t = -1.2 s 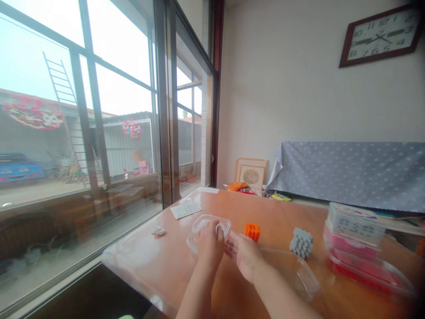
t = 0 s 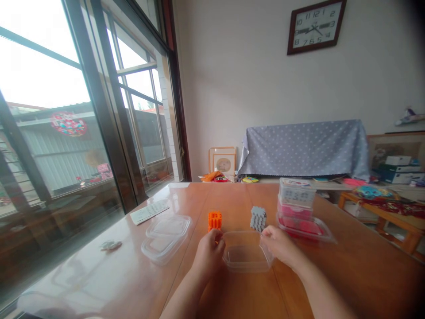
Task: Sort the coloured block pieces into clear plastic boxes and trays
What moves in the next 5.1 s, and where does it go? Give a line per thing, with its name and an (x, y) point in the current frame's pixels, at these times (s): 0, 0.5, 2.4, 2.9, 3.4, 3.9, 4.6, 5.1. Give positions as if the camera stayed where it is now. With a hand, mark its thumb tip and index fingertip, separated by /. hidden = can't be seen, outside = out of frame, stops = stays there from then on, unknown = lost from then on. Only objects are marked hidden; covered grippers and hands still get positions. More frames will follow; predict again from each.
clear plastic tray: (246, 251) (247, 249) (247, 248) (247, 248) (250, 248) (251, 248) (246, 242) (243, 242)
stack of orange blocks: (214, 222) (214, 222) (215, 223) (215, 223) (214, 224) (214, 226) (213, 232) (212, 234)
left hand: (224, 239)/(225, 241) (215, 233)/(214, 231) (215, 237)/(211, 215) unknown
right hand: (260, 238)/(263, 240) (265, 238)/(265, 238) (263, 238)/(263, 237) (263, 238)/(263, 237) (266, 237)/(266, 237) (266, 236)/(266, 236) (262, 231)/(265, 233) (259, 229)/(261, 234)

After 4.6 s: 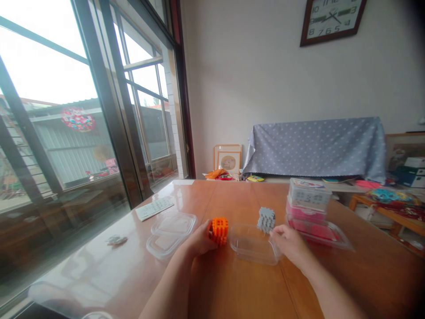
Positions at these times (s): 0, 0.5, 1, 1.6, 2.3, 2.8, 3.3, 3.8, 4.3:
stack of orange blocks: (219, 232) (219, 234) (222, 236) (226, 240) stops
orange lattice block: hidden hidden hidden (217, 224) (244, 226) (259, 244) (258, 248) stops
right hand: (271, 233)/(273, 235) (268, 231)/(269, 236) (276, 223)/(275, 237) (279, 235)/(280, 242) (272, 230)/(277, 240) stops

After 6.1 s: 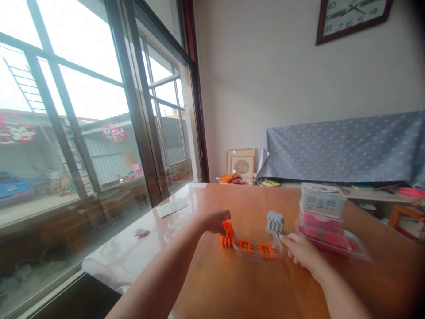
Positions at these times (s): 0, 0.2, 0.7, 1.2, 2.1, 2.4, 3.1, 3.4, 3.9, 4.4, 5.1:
orange lattice block: (227, 226) (227, 228) (247, 225) (269, 241) (271, 248) stops
orange lattice block: hidden hidden hidden hidden hidden (227, 229) (236, 224) (249, 236) (248, 249) (250, 249) (250, 244)
left hand: (223, 235)/(230, 220) (222, 238)/(229, 221) (248, 238)/(247, 222) (268, 256)/(266, 239) (250, 230)/(255, 227) (228, 225)/(230, 217) (234, 232)/(238, 220) (247, 247)/(252, 232) (245, 246)/(252, 238) (245, 242)/(251, 246) (247, 240)/(251, 244)

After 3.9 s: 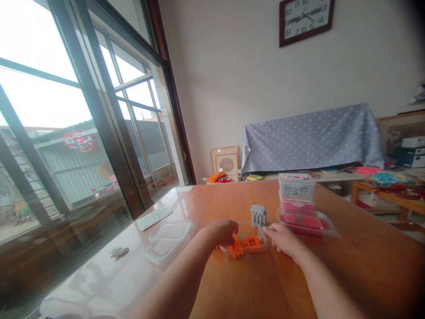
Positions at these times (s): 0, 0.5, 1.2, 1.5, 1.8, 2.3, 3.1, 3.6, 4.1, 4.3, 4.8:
orange lattice block: hidden hidden hidden hidden (214, 232) (212, 231) (229, 225) (256, 239) (257, 244) stops
left hand: (231, 245)/(238, 236) (231, 242)/(237, 244) (233, 239)/(237, 243) (228, 227)/(233, 230) (214, 223)/(221, 219) (207, 239)/(212, 223) (230, 236)/(230, 223) (256, 252)/(254, 237) (241, 230)/(242, 226) (221, 220)/(223, 217) (212, 241)/(217, 223)
right hand: (264, 227)/(268, 236) (265, 228)/(268, 236) (263, 224)/(270, 235) (260, 224)/(263, 232) (260, 231)/(258, 228) (259, 228)/(259, 231) (261, 219)/(265, 233) (263, 215)/(264, 229) (265, 215)/(262, 227) (264, 216)/(262, 229) (263, 218)/(264, 231)

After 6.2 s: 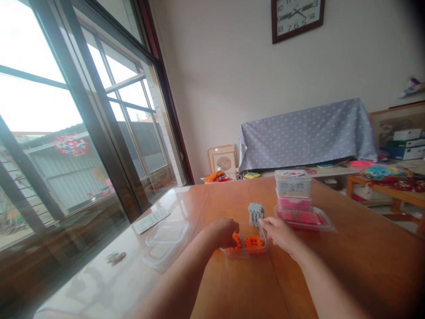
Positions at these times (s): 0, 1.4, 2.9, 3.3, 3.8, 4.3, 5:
orange lattice block: hidden (211, 230) (255, 244) stops
orange lattice block: hidden hidden (213, 235) (212, 233) (231, 230) (234, 239) (233, 241)
left hand: (235, 246)/(239, 235) (209, 236)/(213, 225) (212, 232)/(216, 221) (211, 241)/(215, 228) (232, 237)/(234, 226) (232, 244)/(235, 234) (239, 235)/(245, 235)

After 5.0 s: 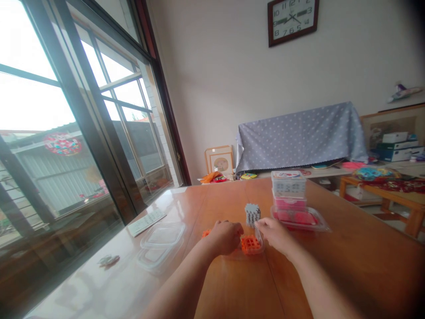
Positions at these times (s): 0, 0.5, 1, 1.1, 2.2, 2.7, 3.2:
stack of orange blocks: (207, 234) (207, 234) (207, 234) (207, 234) (206, 244) stops
left hand: (236, 236)/(242, 236) (200, 249)/(204, 243) (197, 259)/(199, 247) (198, 257)/(198, 246) (207, 248)/(202, 229) (206, 252)/(203, 230) (204, 247)/(202, 231)

